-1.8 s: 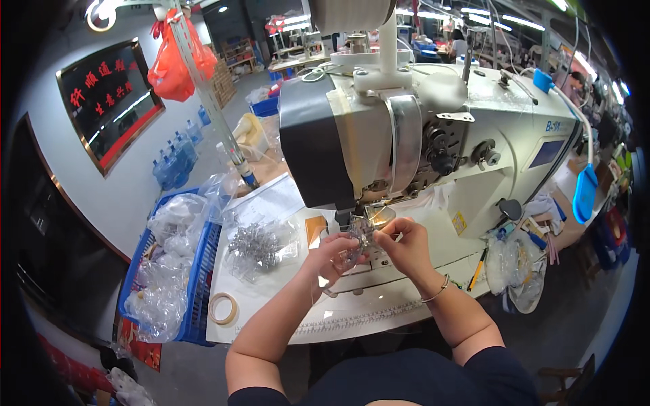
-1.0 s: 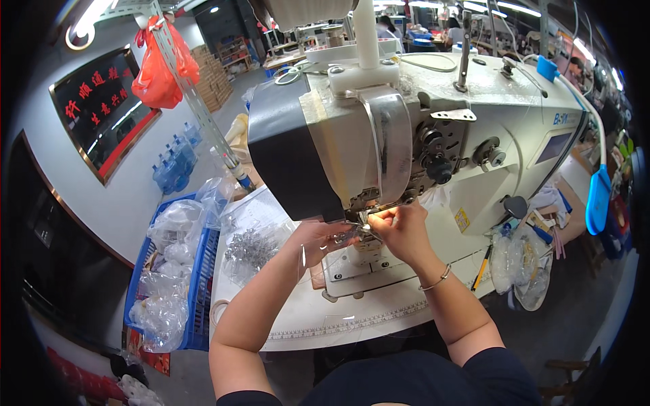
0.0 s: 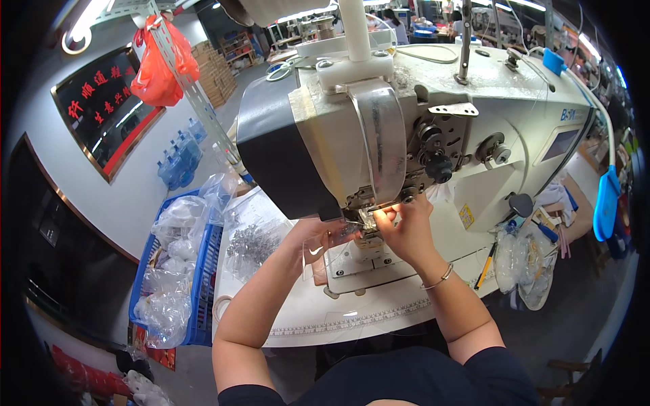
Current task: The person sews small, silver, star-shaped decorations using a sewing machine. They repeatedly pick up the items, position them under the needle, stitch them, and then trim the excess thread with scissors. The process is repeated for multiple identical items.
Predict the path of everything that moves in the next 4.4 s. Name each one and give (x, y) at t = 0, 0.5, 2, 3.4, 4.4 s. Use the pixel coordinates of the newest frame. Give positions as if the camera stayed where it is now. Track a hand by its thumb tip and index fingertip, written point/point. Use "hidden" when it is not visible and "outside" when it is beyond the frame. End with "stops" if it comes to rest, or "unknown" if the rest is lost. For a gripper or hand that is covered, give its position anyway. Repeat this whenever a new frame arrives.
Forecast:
silver butterfly decoration on clear strap: (363, 228) (353, 236) (330, 309) (344, 306) (349, 300)
green and blue thread snips: hidden hidden (413, 274) (363, 305) (384, 301)
left hand: (345, 222)/(347, 218) (345, 245)/(351, 235) (327, 322)/(325, 310) (333, 326)/(348, 318) (339, 298)/(347, 287)
right hand: (382, 215)/(384, 216) (382, 238)/(383, 235) (415, 284)/(408, 267) (378, 312)/(373, 298) (363, 305)/(370, 309)

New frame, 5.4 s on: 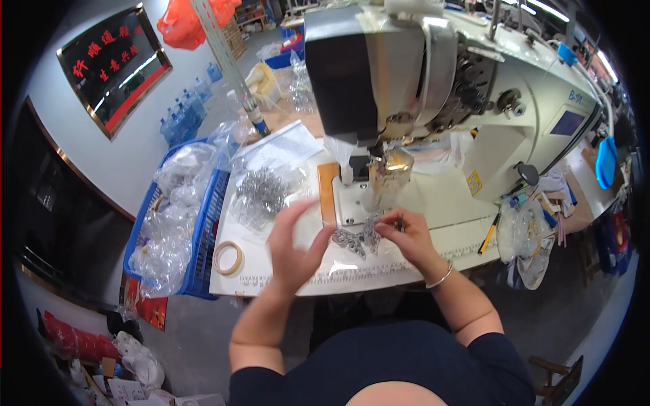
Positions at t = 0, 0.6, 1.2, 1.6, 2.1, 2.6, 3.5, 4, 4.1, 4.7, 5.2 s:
silver butterfly decoration on clear strap: (359, 239) (341, 240) (341, 242) (342, 244) (342, 246) (339, 247) (350, 244) (328, 243) (338, 246) (347, 251) (360, 255)
green and blue thread snips: (399, 224) (386, 234) (391, 230) (392, 235) (391, 237) (387, 241) (382, 244) (437, 215) (445, 210) stops
left hand: (326, 221)/(310, 202) (339, 247)/(325, 225) (327, 253)/(325, 224) (324, 256)/(325, 227) (338, 259)/(325, 229) (340, 252)/(323, 231) (345, 254)/(341, 233) (322, 248)/(319, 228) (330, 251)/(326, 230) (339, 257)/(329, 238) (354, 258)/(348, 237)
right hand: (376, 231)/(379, 226) (369, 228)/(371, 222) (372, 227)/(371, 225) (373, 229)/(372, 227) (372, 233)/(373, 229) (369, 236)/(369, 233) (363, 231)/(362, 232) (414, 230)/(420, 215) (398, 235)/(397, 216) (396, 247)/(384, 232) (360, 241)/(353, 220)

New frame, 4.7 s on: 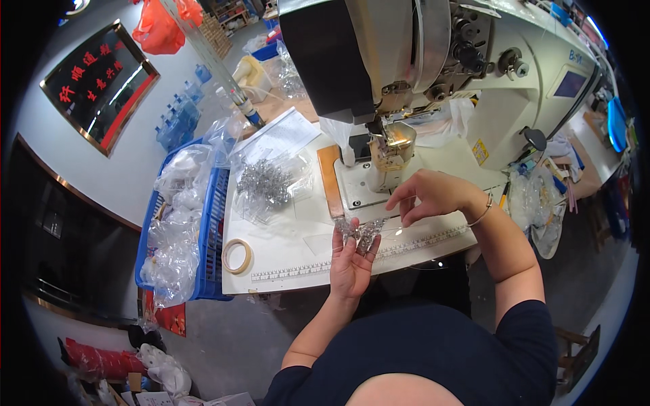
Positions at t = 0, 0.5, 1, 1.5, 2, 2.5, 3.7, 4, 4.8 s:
silver butterfly decoration on clear strap: (359, 233) (372, 236) (373, 235) (373, 237) (367, 239) (369, 239) (350, 236) (360, 235) (356, 227)
left hand: (350, 241)/(339, 221) (366, 240)/(358, 219) (348, 234)/(363, 216) (349, 236)/(360, 217) (342, 236)/(356, 219) (345, 236)/(359, 220) (344, 240)/(341, 228) (351, 235)/(347, 222) (356, 243)/(363, 231)
right hand: (408, 226)/(394, 211) (370, 222)/(361, 201) (364, 222)/(366, 215) (365, 221)/(367, 215) (359, 223)/(365, 216) (363, 223)/(366, 216) (375, 198)/(370, 213) (387, 240)/(386, 229) (382, 225)/(381, 229)

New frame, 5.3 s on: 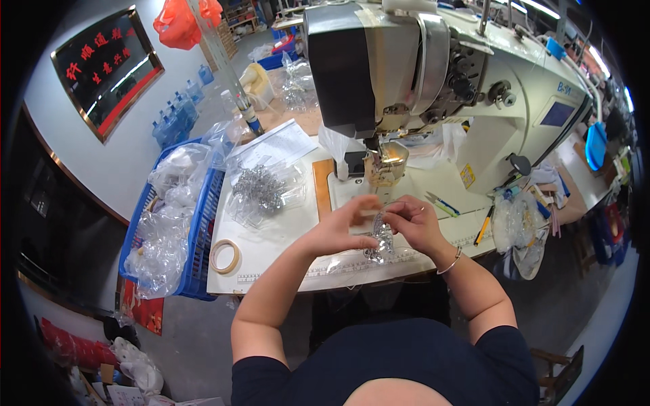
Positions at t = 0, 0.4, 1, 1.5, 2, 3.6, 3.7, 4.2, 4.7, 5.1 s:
silver butterfly decoration on clear strap: (380, 239) (395, 211) (388, 185) (383, 170) (381, 171) (379, 171) (379, 170) (376, 224) (361, 231) (345, 234)
left hand: (376, 246)/(375, 198) (386, 226)/(394, 189) (378, 198)/(374, 186) (369, 166)/(376, 133) (367, 160)/(371, 132) (365, 155)/(369, 127) (365, 156)/(369, 129) (354, 224)/(349, 204) (361, 242)/(356, 223) (343, 239)/(338, 229)
right hand: (385, 217)/(385, 213) (399, 193)/(401, 191) (396, 170)/(399, 173) (390, 149)/(394, 139) (389, 151)/(393, 137) (393, 149)/(393, 136) (393, 147)/(393, 136) (402, 207)/(401, 210) (390, 215)/(389, 215) (429, 204)/(430, 195)

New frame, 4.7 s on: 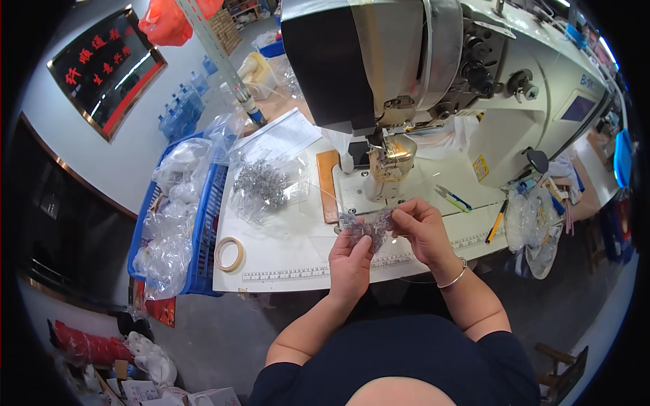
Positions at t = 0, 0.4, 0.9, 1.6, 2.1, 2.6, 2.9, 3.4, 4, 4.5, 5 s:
silver butterfly decoration on clear strap: (366, 228) (350, 230) (347, 233) (355, 247) (362, 255) (366, 266) (368, 264) (367, 265) (357, 262) (358, 251) (345, 230)
green and blue thread snips: (454, 198) (451, 197) (405, 230) (438, 226) (402, 245) (409, 238) (392, 255) (380, 258) (412, 243) (433, 229) (433, 229)
left hand: (366, 240)/(361, 219) (347, 236)/(343, 225) (346, 241)/(340, 228) (352, 256)/(356, 258) (360, 266)/(369, 271) (361, 273)/(361, 276) (362, 273)/(362, 275) (362, 269)/(362, 273) (350, 265)/(353, 267) (349, 253)/(312, 244) (326, 235)/(320, 213)
right hand: (397, 213)/(396, 212) (439, 198)/(441, 187) (398, 240)/(394, 213) (432, 232)/(437, 214) (386, 255)/(383, 238) (397, 260)/(395, 235) (393, 266)/(388, 251) (384, 266)/(381, 253) (404, 246)/(404, 233) (373, 255)/(366, 244) (401, 206)/(410, 185)

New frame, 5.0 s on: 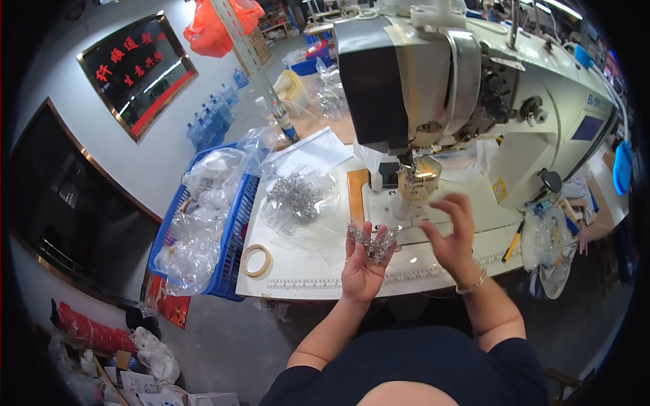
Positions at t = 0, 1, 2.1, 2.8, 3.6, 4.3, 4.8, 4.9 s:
green and blue thread snips: (454, 246) (454, 246) hidden (455, 245) (470, 236) stops
left hand: (355, 246)/(351, 225) (358, 255)/(358, 235) (301, 197)/(285, 172) (398, 275)/(394, 263) (372, 266)/(372, 262) (388, 274)/(391, 265) (397, 260)/(402, 257) (396, 261)/(399, 258)
right hand: (426, 222)/(435, 202) (406, 241)/(395, 235) (299, 157)/(307, 140) (461, 257)/(463, 245) (458, 149)/(460, 151) (461, 151)/(466, 144) (425, 260)/(420, 251) (421, 271)/(413, 259)

